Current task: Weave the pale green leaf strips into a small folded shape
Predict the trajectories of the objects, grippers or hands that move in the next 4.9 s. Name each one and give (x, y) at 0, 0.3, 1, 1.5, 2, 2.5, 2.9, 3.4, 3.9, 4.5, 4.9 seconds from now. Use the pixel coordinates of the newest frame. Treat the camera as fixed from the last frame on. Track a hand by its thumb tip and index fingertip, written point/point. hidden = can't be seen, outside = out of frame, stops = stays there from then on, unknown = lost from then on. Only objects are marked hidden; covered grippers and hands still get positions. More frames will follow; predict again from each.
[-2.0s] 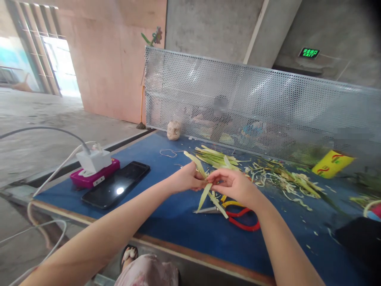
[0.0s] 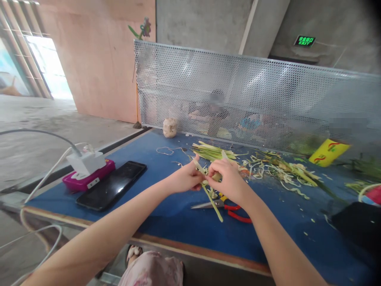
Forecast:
pale green leaf strips weaving: (207, 180) (206, 177) (204, 176) (203, 172) (199, 173) (197, 167) (194, 167) (200, 163) (190, 155) (205, 164) (203, 162)
left hand: (207, 180)/(204, 158) (206, 179)/(203, 157) (207, 175)/(208, 177) (205, 172)/(206, 174) (200, 174)/(202, 176) (199, 167)/(194, 168) (195, 159)/(199, 159) (204, 166)/(203, 155) (193, 152)/(177, 144) (207, 166)/(194, 142) (204, 166)/(187, 137)
right hand: (209, 177)/(213, 181) (205, 177)/(208, 178) (204, 177)/(206, 180) (206, 177)/(202, 178) (204, 182)/(196, 183) (205, 177)/(192, 176) (201, 180)/(193, 181) (207, 176)/(196, 174) (209, 178)/(202, 178) (209, 161)/(210, 172) (217, 156)/(217, 159)

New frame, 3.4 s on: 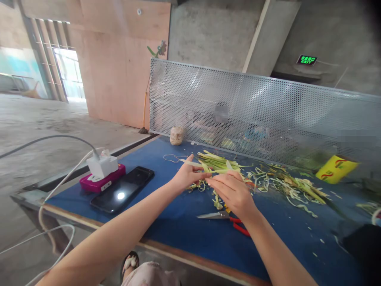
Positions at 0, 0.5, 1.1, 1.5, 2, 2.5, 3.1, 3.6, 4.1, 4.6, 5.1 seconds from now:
pale green leaf strips weaving: (208, 172) (199, 164) (213, 173) (210, 171) (215, 172) (218, 173) (218, 177) (214, 172) (213, 178) (217, 174) (219, 173)
left hand: (212, 175)/(211, 164) (201, 161)/(185, 152) (215, 175)/(203, 151) (213, 175)/(196, 146) (214, 171)/(200, 150) (215, 177)/(201, 148) (219, 179)/(214, 155) (214, 171)/(204, 149) (215, 183)/(194, 141) (217, 182)/(196, 147) (214, 170)/(199, 144)
right hand: (215, 186)/(205, 183) (217, 187)/(210, 187) (218, 171)/(218, 182) (224, 167)/(224, 169) (217, 170)/(215, 178) (218, 170)/(222, 179) (230, 163)/(232, 173) (213, 178)/(211, 162) (212, 179)/(205, 169) (214, 177)/(214, 177) (215, 171)/(216, 176)

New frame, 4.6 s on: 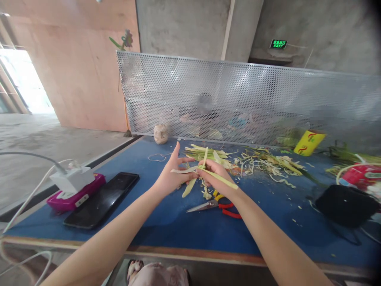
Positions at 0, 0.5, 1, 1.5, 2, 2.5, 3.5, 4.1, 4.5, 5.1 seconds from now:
pale green leaf strips weaving: (201, 168) (202, 166) (207, 166) (200, 172) (195, 173) (200, 170) (196, 169) (195, 172) (195, 167) (191, 164)
left hand: (201, 175)/(177, 143) (196, 164)/(179, 140) (194, 165)/(181, 145) (191, 160)/(181, 146) (191, 160)/(172, 140) (194, 175)/(189, 146) (198, 171)/(177, 144) (200, 174)/(187, 149) (198, 172)/(187, 147) (191, 162)/(175, 141)
right hand: (197, 171)/(198, 170) (198, 164)/(200, 170) (204, 162)/(206, 169) (194, 172)/(200, 183) (191, 172)/(195, 184) (197, 169)/(199, 175) (199, 167)/(200, 171) (203, 163)/(208, 166) (206, 159)/(208, 164) (199, 172)/(204, 183)

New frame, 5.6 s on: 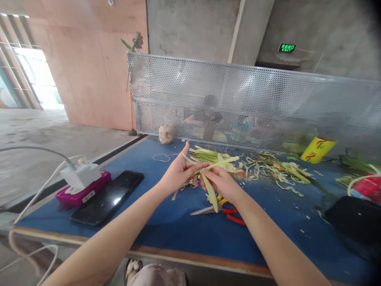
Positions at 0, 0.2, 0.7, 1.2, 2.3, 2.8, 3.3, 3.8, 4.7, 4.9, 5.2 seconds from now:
pale green leaf strips weaving: (202, 170) (200, 169) (201, 171) (204, 171) (196, 171) (200, 178) (203, 177) (203, 172) stops
left hand: (202, 166)/(186, 143) (201, 166)/(187, 141) (200, 164)/(182, 141) (203, 178)/(191, 150) (204, 174)/(192, 144) (205, 183)/(197, 148) (203, 182)/(200, 148) (205, 177)/(193, 146) (203, 179)/(192, 143) (202, 178)/(191, 145) (201, 175)/(187, 143)
right hand: (201, 170)/(199, 172) (200, 168)/(200, 176) (199, 170)/(197, 172) (201, 170)/(205, 172) (201, 172)/(203, 165) (207, 175)/(206, 164) (211, 176)/(208, 168) (208, 173)/(203, 175) (207, 172)/(204, 173) (203, 178)/(205, 175) (207, 174)/(204, 174)

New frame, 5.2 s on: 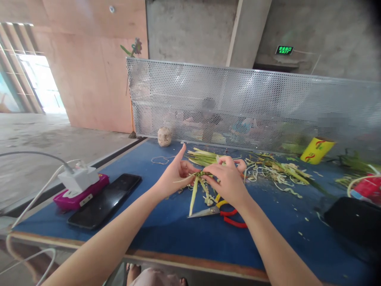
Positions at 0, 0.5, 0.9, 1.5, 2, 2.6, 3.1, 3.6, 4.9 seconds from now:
left hand: (198, 177)/(185, 145) (198, 176)/(176, 143) (199, 175)/(178, 148) (197, 178)/(186, 151) (195, 179)/(187, 149) (204, 182)/(188, 150) (209, 187)/(190, 154) (200, 171)/(186, 148) (203, 186)/(195, 156)
right hand: (204, 177)/(202, 177) (203, 176)/(196, 171) (203, 175)/(198, 172) (201, 179)/(195, 173) (201, 179)/(199, 177) (201, 174)/(202, 169) (204, 172)/(204, 168) (204, 173)/(199, 171) (205, 170)/(205, 173)

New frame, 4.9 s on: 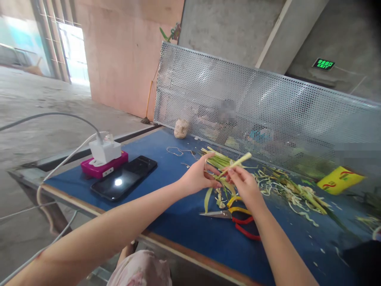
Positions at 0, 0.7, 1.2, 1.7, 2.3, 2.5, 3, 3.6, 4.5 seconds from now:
pale green leaf strips weaving: (221, 174) (216, 171) (216, 170) (216, 169) (215, 168) (208, 166) (219, 175) (214, 169) (211, 177)
left hand: (223, 186)/(216, 155) (220, 175)/(214, 156) (219, 175)/(209, 152) (212, 174)/(210, 147) (215, 170)/(206, 145) (207, 167)/(198, 142) (216, 179)/(212, 145) (215, 173)/(196, 149) unknown
right hand: (226, 171)/(223, 174) (226, 174)/(225, 177) (220, 180)/(214, 180) (220, 173)/(221, 176) (218, 173)/(216, 185) (211, 182)/(209, 187) (227, 172)/(224, 175) (221, 179)/(225, 163) (220, 187)/(211, 182)

